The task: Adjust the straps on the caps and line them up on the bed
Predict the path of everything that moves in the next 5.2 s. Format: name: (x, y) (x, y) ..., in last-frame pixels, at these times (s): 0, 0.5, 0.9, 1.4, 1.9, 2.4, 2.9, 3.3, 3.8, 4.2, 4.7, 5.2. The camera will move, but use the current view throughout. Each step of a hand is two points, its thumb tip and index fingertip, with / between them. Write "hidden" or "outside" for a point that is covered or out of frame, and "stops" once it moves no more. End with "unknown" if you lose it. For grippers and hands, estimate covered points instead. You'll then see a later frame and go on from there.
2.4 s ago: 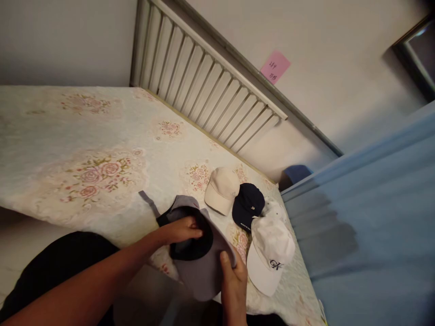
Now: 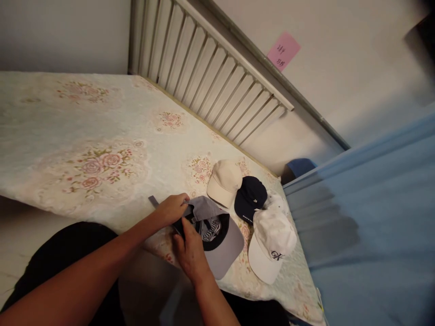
left hand: (185, 203)/(189, 202) (186, 204)/(188, 203) (198, 219)/(202, 211) (192, 217)/(194, 223) (189, 216)/(195, 219) (190, 213)/(204, 202) (190, 207)/(204, 201) stops
right hand: (177, 238)/(179, 216) (183, 246)/(177, 232) (197, 232)/(193, 239) (200, 235)/(194, 236) (207, 218)/(200, 207) (204, 213)/(202, 200) (204, 214)/(202, 202) (215, 212)/(212, 207) (200, 220)/(199, 206) (197, 227)/(200, 211) (194, 217)/(193, 202) (214, 242)/(213, 230)

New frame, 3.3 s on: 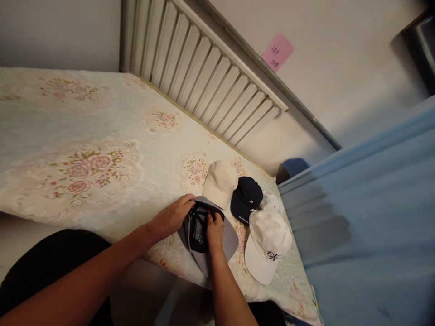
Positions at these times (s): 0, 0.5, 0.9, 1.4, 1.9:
right hand: (211, 215)/(208, 209) (195, 223)/(194, 209) (193, 231)/(195, 214) (190, 220)/(189, 204) (210, 245)/(209, 233)

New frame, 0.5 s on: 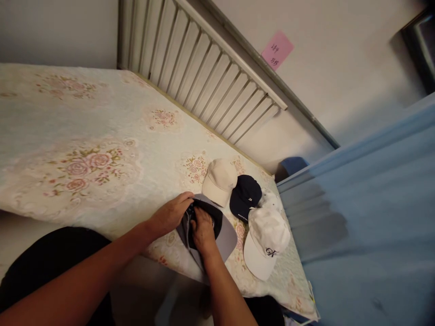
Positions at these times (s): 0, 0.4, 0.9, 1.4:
right hand: (195, 221)/(194, 207) (192, 228)/(195, 212) (189, 218)/(188, 202) (210, 242)/(208, 230)

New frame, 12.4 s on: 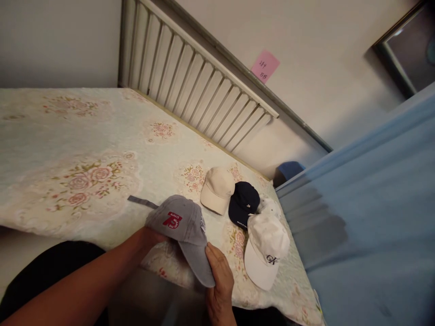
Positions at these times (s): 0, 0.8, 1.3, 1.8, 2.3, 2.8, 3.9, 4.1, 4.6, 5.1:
gray baseball cap with red logo: (182, 230) (190, 229) (206, 234) (214, 234) (213, 233) (214, 233) (211, 234) stops
right hand: (209, 267)/(207, 249) (223, 265)/(219, 250) (239, 254)/(238, 244) (243, 249)/(244, 241) (241, 248)/(242, 241) (240, 246)/(243, 240) (238, 251)/(242, 245) (238, 244)/(237, 238) (201, 226)/(201, 218) (205, 221)/(208, 219)

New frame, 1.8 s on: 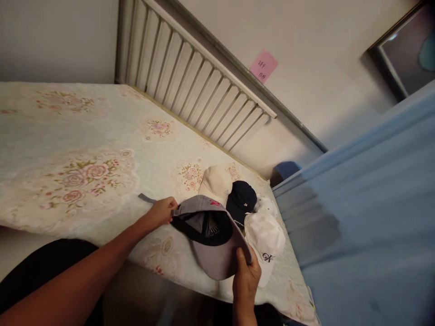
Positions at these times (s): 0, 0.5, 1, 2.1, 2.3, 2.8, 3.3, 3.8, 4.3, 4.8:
left hand: (175, 207)/(175, 211) (164, 206)/(165, 206) (172, 211)/(173, 212) (179, 194)/(181, 196) (179, 195)/(182, 195) (189, 207)/(189, 212) (191, 213)/(191, 214) (196, 221)/(192, 227) stops
right hand: (239, 247)/(240, 239) (238, 246)/(239, 239) (236, 244)/(239, 239) (235, 249)/(239, 243) (235, 242)/(234, 236) (198, 224)/(198, 217) (202, 220)/(206, 217) (205, 220)/(209, 217) (204, 221)/(208, 217) (201, 222)/(206, 219)

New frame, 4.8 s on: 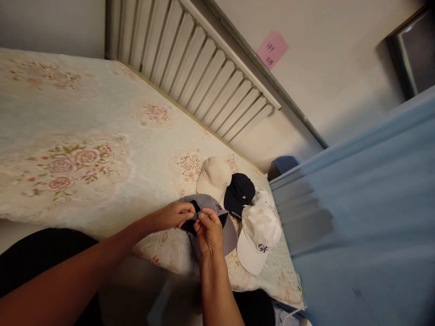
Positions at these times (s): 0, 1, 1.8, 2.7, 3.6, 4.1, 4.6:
left hand: (196, 215)/(192, 221) (191, 218)/(195, 213) (191, 219)/(194, 216) (190, 218)/(194, 215) (191, 222)/(196, 218) (197, 220)/(192, 223) (199, 217)/(194, 222)
right hand: (200, 214)/(204, 211) (195, 220)/(199, 211) (198, 217)/(199, 219) (203, 214)/(204, 218) (205, 215)/(206, 218) (209, 215)/(206, 216) (203, 220)/(207, 216)

